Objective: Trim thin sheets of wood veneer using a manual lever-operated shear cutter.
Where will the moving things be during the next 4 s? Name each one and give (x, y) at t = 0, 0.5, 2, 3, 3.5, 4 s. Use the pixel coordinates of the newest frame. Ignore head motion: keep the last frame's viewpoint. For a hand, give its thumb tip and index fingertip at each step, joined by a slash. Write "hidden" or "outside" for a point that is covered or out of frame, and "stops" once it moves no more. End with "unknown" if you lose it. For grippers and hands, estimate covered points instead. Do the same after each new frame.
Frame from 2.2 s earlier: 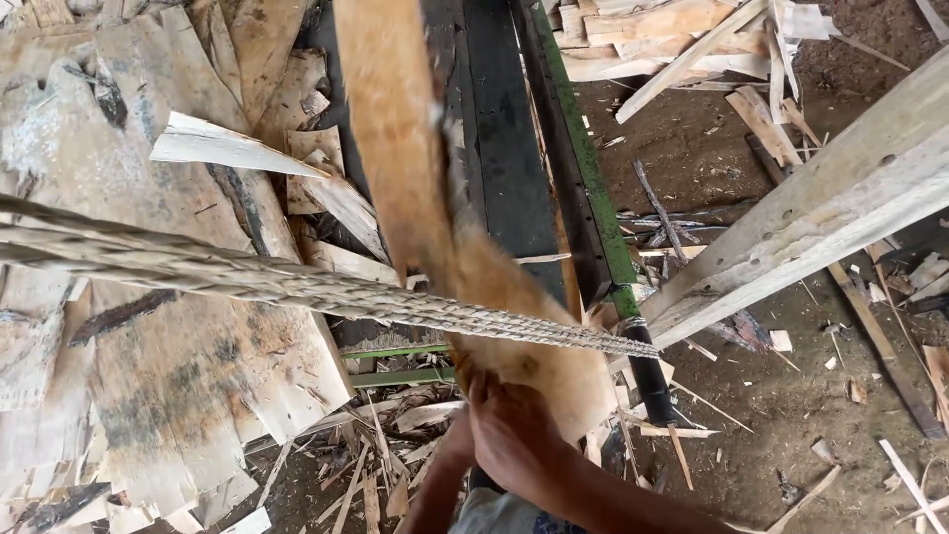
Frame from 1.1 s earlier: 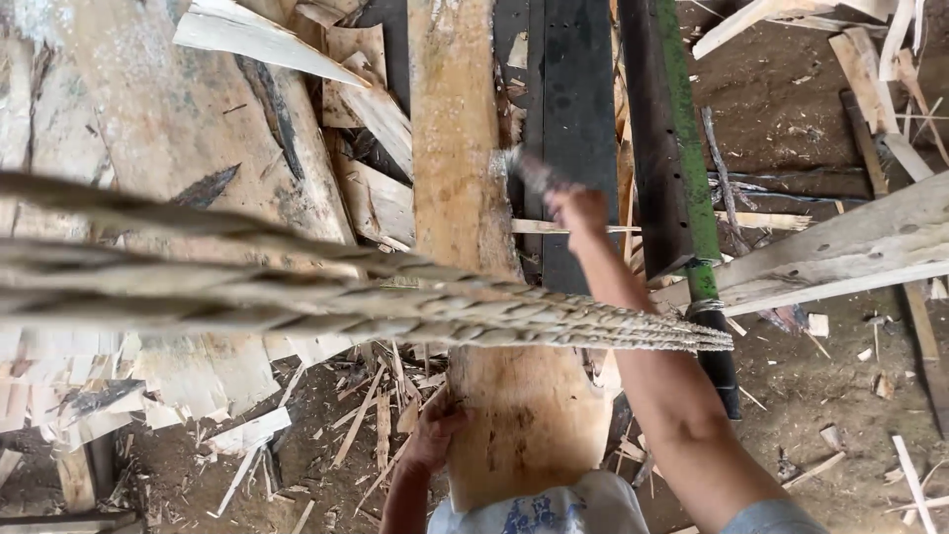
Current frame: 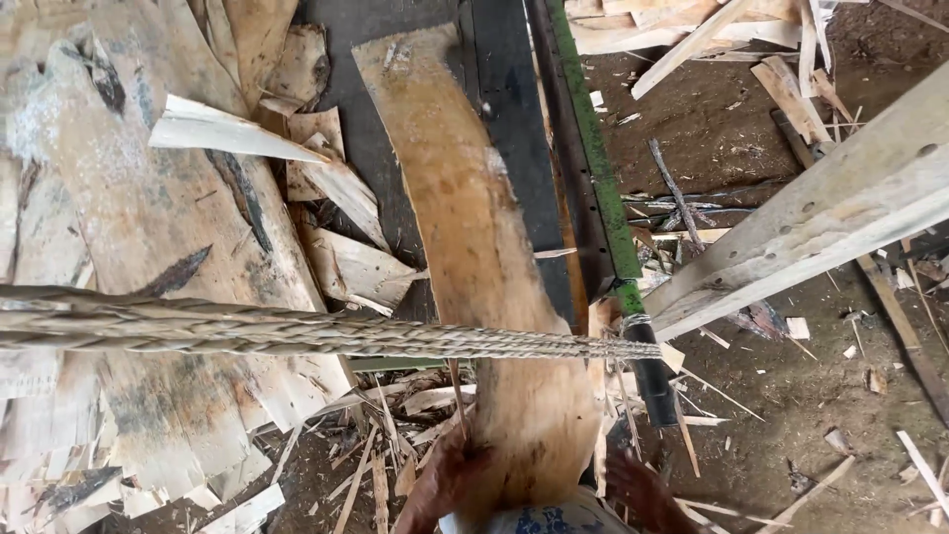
long mottled veneer sheet: (486, 274) (472, 245) (512, 216) (510, 213) (507, 178) (498, 169)
green shear lever with black handle: (596, 163) (596, 163) (584, 159) (574, 175) (580, 166) (572, 167)
left hand: (487, 455)/(484, 409) (480, 413)/(473, 374) (554, 400)/(536, 377) (539, 375)/(535, 359) (535, 316)/(520, 281) (535, 317)/(520, 282)
right hand: (631, 453)/(614, 450) (616, 432)/(614, 432) (639, 379)/(646, 331) (619, 384)/(629, 361) (628, 382)/(642, 352) (622, 374)/(632, 350)

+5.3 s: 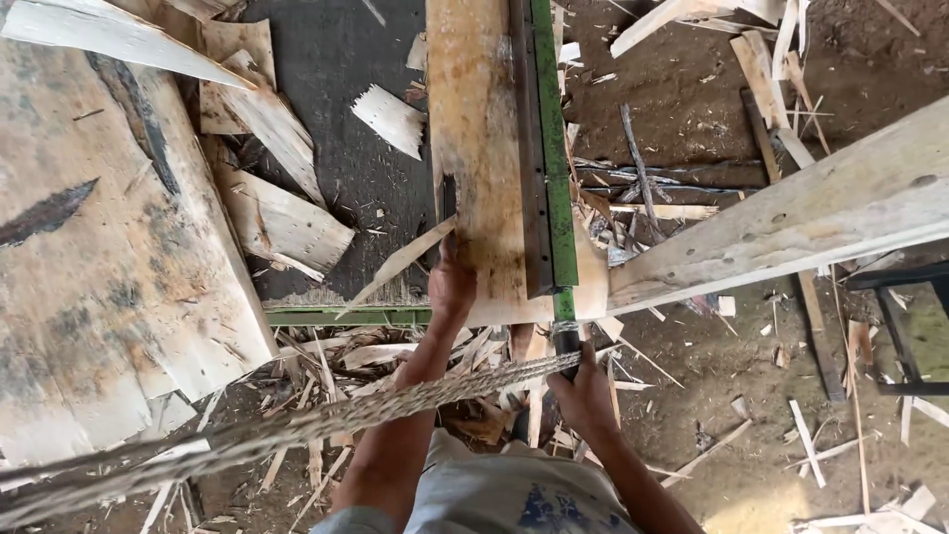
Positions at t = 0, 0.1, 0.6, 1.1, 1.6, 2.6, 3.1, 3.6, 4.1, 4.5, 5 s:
long mottled veneer sheet: (474, 126) (479, 128) (472, 155) (472, 155) (462, 155) (334, 239) (346, 236) (278, 243) (237, 212) (233, 247) (331, 223)
green shear lever with black handle: (552, 148) (555, 153) (538, 148) (541, 173) (546, 160) (507, 168) stops
left hand: (464, 269)/(439, 234) (467, 272)/(441, 237) (608, 316)/(609, 300) (623, 350)/(595, 349) (437, 319)/(419, 310) (287, 492)/(305, 466) unknown
right hand: (551, 375)/(570, 350) (551, 376)/(570, 352) (561, 356)/(582, 325) (550, 375)/(565, 361) (546, 381)/(559, 366) (462, 349)/(458, 339) (423, 212)/(429, 210) (410, 242)/(411, 243) (393, 392)/(404, 394) (395, 370)/(389, 372) (403, 390)/(407, 364)

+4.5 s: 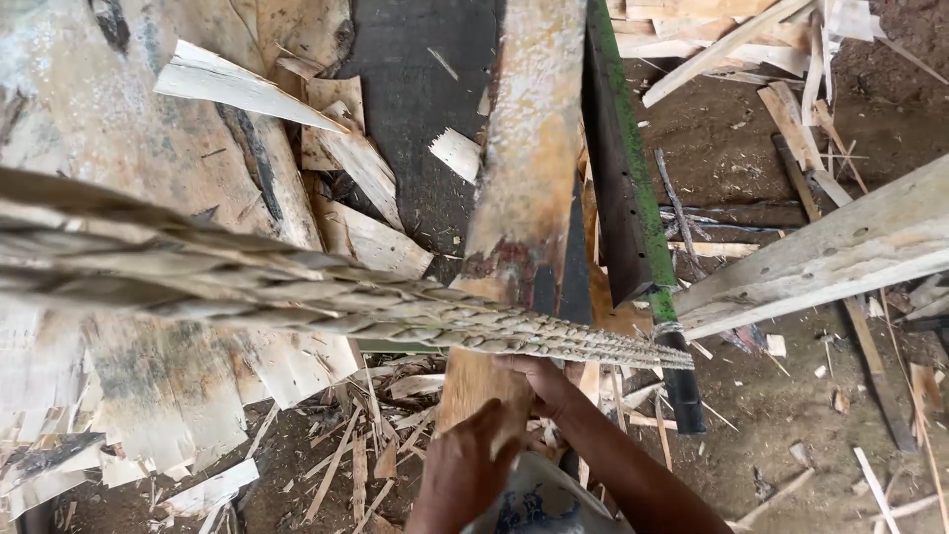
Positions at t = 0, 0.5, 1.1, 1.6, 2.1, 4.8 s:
long mottled veneer sheet: (522, 200) (523, 203) (539, 211) (550, 226) (562, 225) outside
left hand: (511, 432)/(501, 415) (477, 356)/(469, 346) (474, 293)/(478, 293) (479, 243)/(476, 243) (502, 282)/(495, 274) (52, 420)/(54, 402)
right hand: (503, 360)/(490, 365) (512, 378)/(506, 357) (542, 395)/(548, 364) (552, 430)/(565, 400) (549, 425)/(546, 401) unknown

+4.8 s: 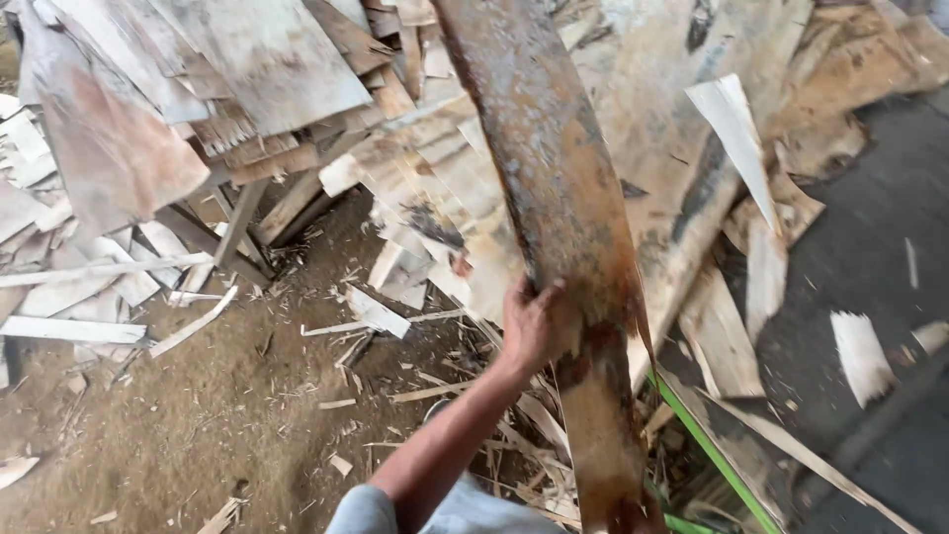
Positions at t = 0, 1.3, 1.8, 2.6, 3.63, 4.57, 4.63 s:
left hand: (558, 276)/(554, 261) outside outside outside outside unknown

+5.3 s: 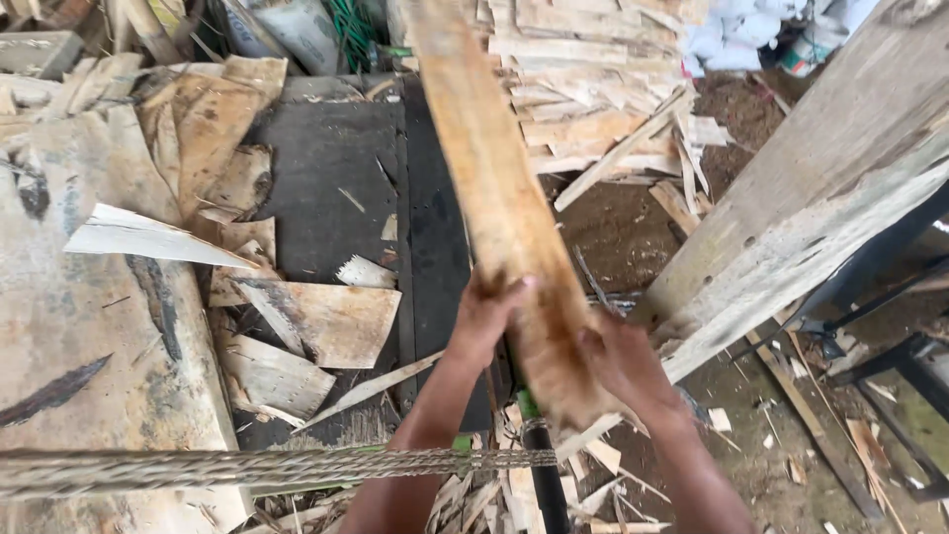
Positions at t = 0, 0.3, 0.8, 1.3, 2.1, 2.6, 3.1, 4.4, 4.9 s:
tapered veneer offcut: (504, 215) (442, 205) (330, 212) (339, 274) (328, 307) (361, 297) (359, 301) (387, 293) (429, 309)
left hand: (525, 283)/(494, 255) (444, 279)/(456, 265) (342, 263)/(356, 249) (362, 335)/(373, 314) (365, 351)/(325, 330) (383, 351)/(406, 356) (371, 351)/(394, 361) (379, 340)/(375, 341) (418, 371)/(408, 353)
right hand: (588, 331)/(596, 322) (539, 347)/(548, 341) (445, 315)/(459, 289) (424, 342)/(432, 315) (394, 369)/(385, 353) (397, 388)/(384, 377) (402, 403)/(392, 393) (427, 365)/(420, 352) (456, 319)/(469, 291)

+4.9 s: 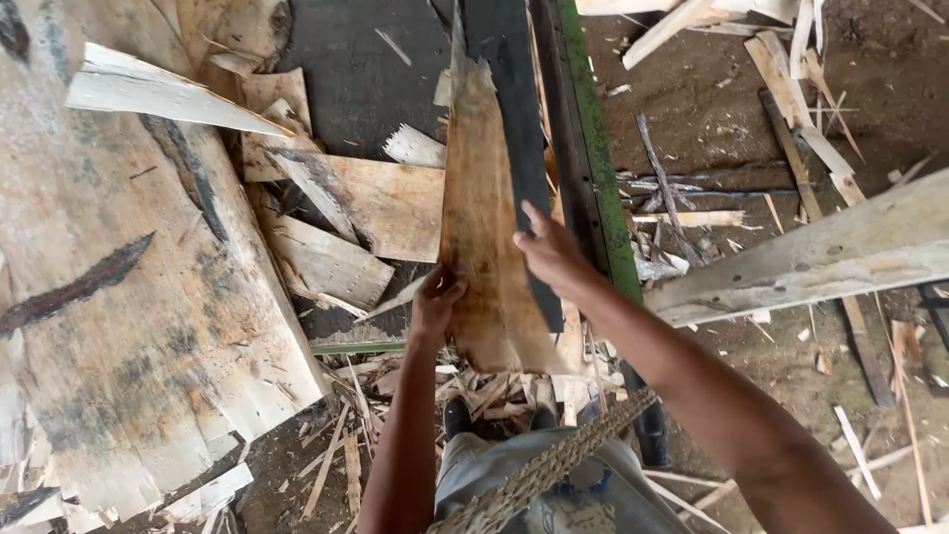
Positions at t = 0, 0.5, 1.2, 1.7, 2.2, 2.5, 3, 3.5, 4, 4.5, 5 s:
green shear lever with black handle: (601, 163) (599, 156) (608, 157) (618, 166) (618, 162) (616, 162) (604, 166) (598, 175) (600, 183) (605, 194) (603, 192)
tapered veneer offcut: (483, 223) (509, 200) (518, 180) (518, 180) (513, 179) (524, 177) (525, 170) stops
thin narrow veneer strip: (397, 300) (397, 300) (397, 300) (439, 289) (414, 331) stops
left hand: (463, 286)/(450, 265) (505, 271)/(484, 239) (457, 250)/(436, 229) (398, 330)/(400, 328) (482, 266)/(465, 267) (492, 246)/(491, 230) (500, 235)/(498, 219) (502, 232)/(501, 216) (507, 226)/(502, 217) stops
right hand: (523, 239)/(536, 206) (642, 397)/(643, 347) (632, 405)/(646, 346) (619, 403)/(648, 364) (635, 413)/(654, 358) (632, 410)/(649, 357) (637, 411)/(652, 356) (623, 410)/(643, 365) (614, 412)/(637, 366) (614, 420)/(636, 371) (607, 416)/(632, 373)

